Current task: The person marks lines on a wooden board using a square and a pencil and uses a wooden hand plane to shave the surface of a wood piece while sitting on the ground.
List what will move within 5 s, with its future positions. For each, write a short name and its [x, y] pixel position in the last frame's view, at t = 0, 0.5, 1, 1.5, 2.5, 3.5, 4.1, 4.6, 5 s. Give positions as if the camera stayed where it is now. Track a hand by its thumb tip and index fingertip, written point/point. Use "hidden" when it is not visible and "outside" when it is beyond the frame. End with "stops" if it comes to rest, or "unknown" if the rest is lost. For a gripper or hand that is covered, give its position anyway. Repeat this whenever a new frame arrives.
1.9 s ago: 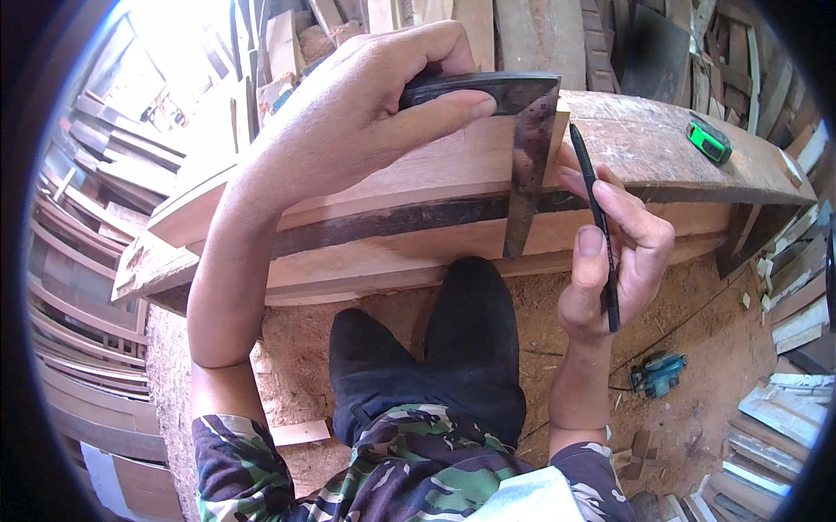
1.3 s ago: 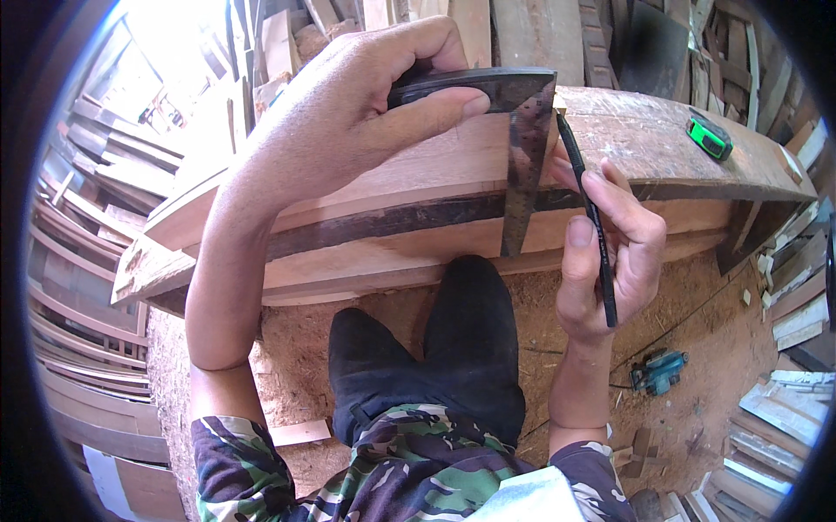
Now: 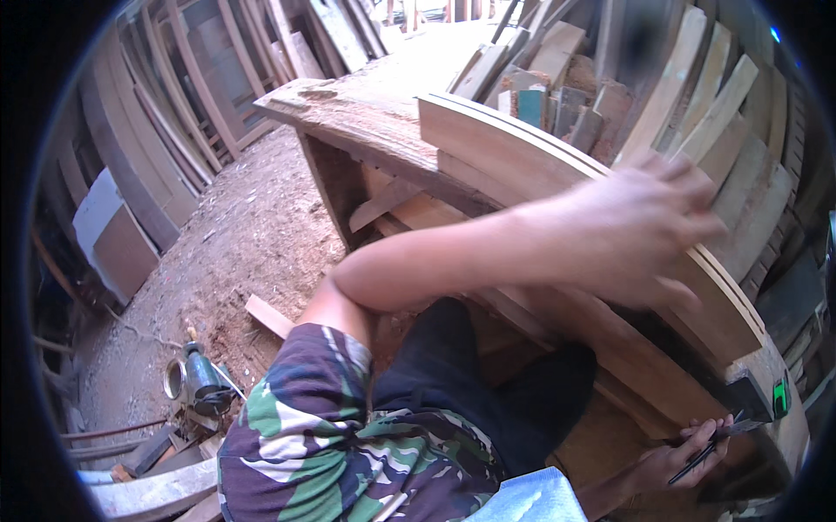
metal try square: [745, 411] [752, 440] [750, 451] [743, 425] [712, 285] [718, 288] [718, 288] [721, 293] [722, 294]
black pen: [700, 455] [696, 481] [695, 487] [686, 471] [720, 388] [706, 371] [701, 373] [708, 374] [709, 372]
grooved wooden board: [575, 189] [623, 240] [490, 231] [605, 218] [619, 245] [604, 244] stops
left hand: [686, 305]/[703, 232] [601, 207]/[624, 181] [577, 200]/[588, 183] [562, 181]/[629, 183] [699, 256]/[699, 238] [709, 267]/[700, 250] [707, 265]/[700, 246] [711, 269]/[703, 248] [714, 270]/[705, 251]
right hand: [711, 422]/[723, 414] [716, 448]/[730, 443] [717, 454]/[729, 449] [705, 431]/[721, 429] [717, 346]/[750, 341] [703, 356]/[724, 352] stops

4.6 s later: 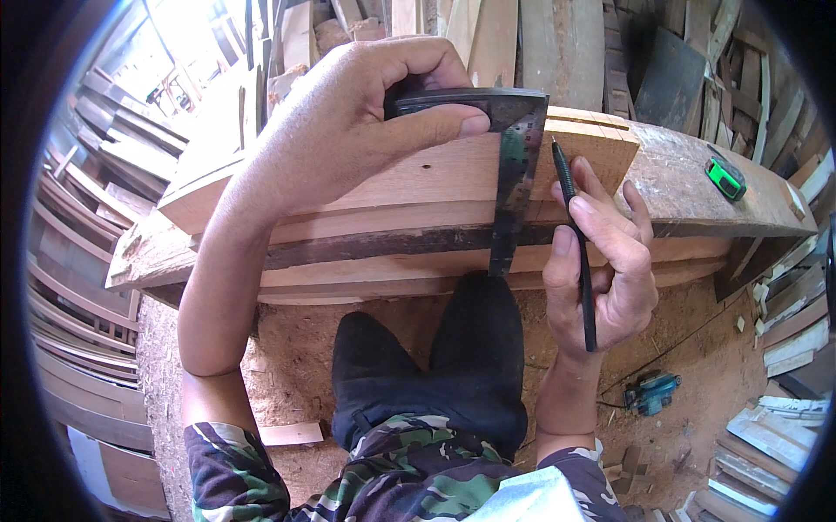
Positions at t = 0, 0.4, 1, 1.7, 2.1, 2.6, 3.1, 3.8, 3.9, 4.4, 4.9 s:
metal try square: [517, 136] [518, 136] [518, 137] [572, 140] [573, 140] [575, 141] [593, 145] [588, 143] [591, 144] [591, 145] [614, 160]
black pen: [580, 243] [578, 241] [564, 263] [625, 245] [622, 244] [616, 250] [637, 246] [635, 241] [635, 241] [611, 272] [629, 266]
left hand: [471, 124]/[446, 110] [475, 122]/[448, 111] [475, 124]/[448, 113] [538, 122]/[502, 109] [544, 125]/[500, 113] [539, 123]/[506, 109] [561, 125]/[524, 111] [558, 125]/[521, 109] [556, 125]/[523, 110] [559, 126]/[525, 108] [582, 148]/[554, 124]
right hand: [558, 223]/[575, 207] [556, 220]/[571, 205] [558, 235]/[558, 228] [605, 228]/[628, 209] [599, 225]/[623, 208] [595, 226]/[614, 212] [619, 228]/[637, 212] [614, 222]/[635, 208] [612, 221]/[634, 206] [598, 248]/[611, 236] [601, 243]/[633, 219]

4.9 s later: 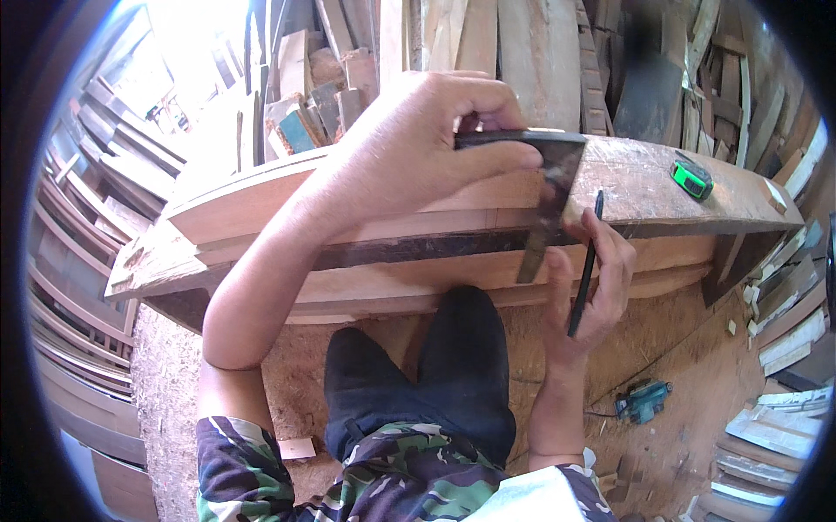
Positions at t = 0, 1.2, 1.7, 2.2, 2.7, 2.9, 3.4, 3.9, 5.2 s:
metal try square: [556, 167] [477, 172] [453, 177] [458, 176] [459, 176] [459, 175] [461, 177] [471, 176] [472, 178]
black pen: [587, 264] [577, 157] [605, 127] [545, 106] [543, 110] [539, 110] [549, 132] [570, 111] [562, 138]
left hand: [526, 160]/[503, 142] [416, 212]/[443, 161] [415, 227]/[443, 179] [422, 233]/[449, 180] [420, 235]/[447, 181] [420, 232]/[445, 180] [421, 227]/[449, 179] stops
right hand: [559, 245]/[587, 220] [544, 141]/[548, 122] [566, 116]/[554, 96] [499, 116]/[504, 133] [491, 122]/[500, 136] [489, 122]/[499, 134] [491, 146]/[498, 153] [525, 112]/[524, 126] [521, 148]/[520, 157]

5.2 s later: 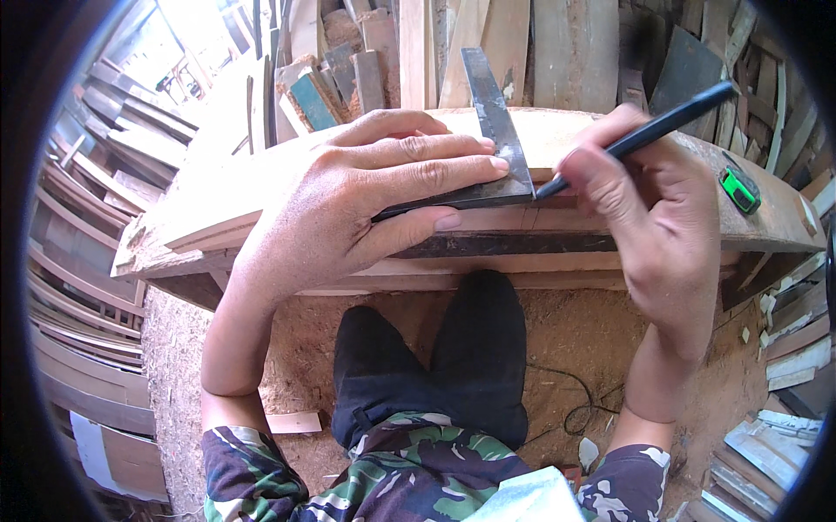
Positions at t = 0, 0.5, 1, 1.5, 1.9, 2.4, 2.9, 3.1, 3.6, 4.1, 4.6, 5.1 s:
metal try square: [512, 167] [567, 161] [564, 159] [569, 162] [566, 162] [562, 159] [569, 160] [575, 160] [581, 159] stops
black pen: [637, 137] [675, 108] [671, 115] [669, 118] [650, 122] [649, 121] [698, 116] [689, 115] [682, 119] [668, 112] [646, 102] [642, 89]
left hand: [451, 223]/[490, 166] [510, 208]/[549, 160] [506, 214]/[548, 162] [509, 215]/[550, 163] [507, 214]/[549, 160] [504, 215]/[546, 161] [510, 211]/[553, 159] [519, 210]/[561, 157] [517, 209]/[562, 160] [522, 209]/[561, 161] [522, 209]/[558, 161] [529, 208]/[562, 159]
right hand: [585, 143]/[578, 152] [631, 104]/[615, 110] [617, 118]/[609, 124] [610, 123]/[604, 126] [598, 128]/[593, 130] [596, 129]/[596, 133] [645, 114]/[635, 118] [637, 117]/[629, 119] [630, 124]/[624, 129] [616, 120]/[614, 125] [603, 112]/[604, 119] [598, 100]/[599, 110]

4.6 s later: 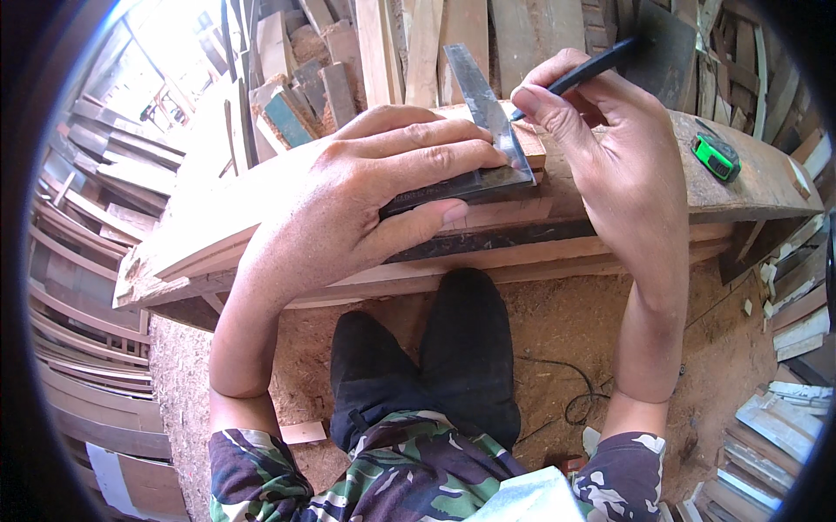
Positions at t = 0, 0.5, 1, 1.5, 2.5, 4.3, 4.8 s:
metal try square: [509, 150] [512, 151] [505, 150] [567, 336] [584, 384] hidden hidden
black pen: [577, 76] [571, 62] [686, 236] [594, 354] [603, 435] hidden hidden
grooved wooden board: [353, 170] [353, 170] [353, 170] [353, 170] [370, 155] [284, 469] [294, 438]
second wooden board: [483, 213] [483, 213] [483, 213] [483, 213] [382, 200] [289, 462] [307, 433]
left hand: [452, 211]/[485, 156] [457, 209]/[488, 154] [465, 217]/[494, 176] [440, 367]/[485, 331] [349, 230]/[363, 132] [268, 461]/[268, 478] [301, 424]/[275, 446]
right hand: [527, 96]/[535, 103] [520, 85]/[528, 94] [617, 190]/[610, 179] [573, 307]/[572, 323] [580, 430]/[632, 381] unknown

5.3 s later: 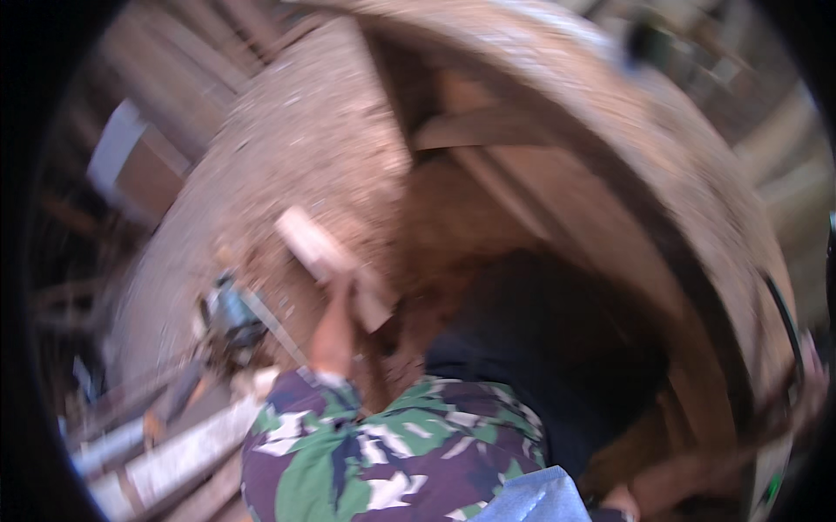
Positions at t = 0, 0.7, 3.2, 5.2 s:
left hand: [366, 269]/[325, 259] [364, 260]/[333, 242] [433, 171]/[418, 142] [462, 168]/[458, 146]

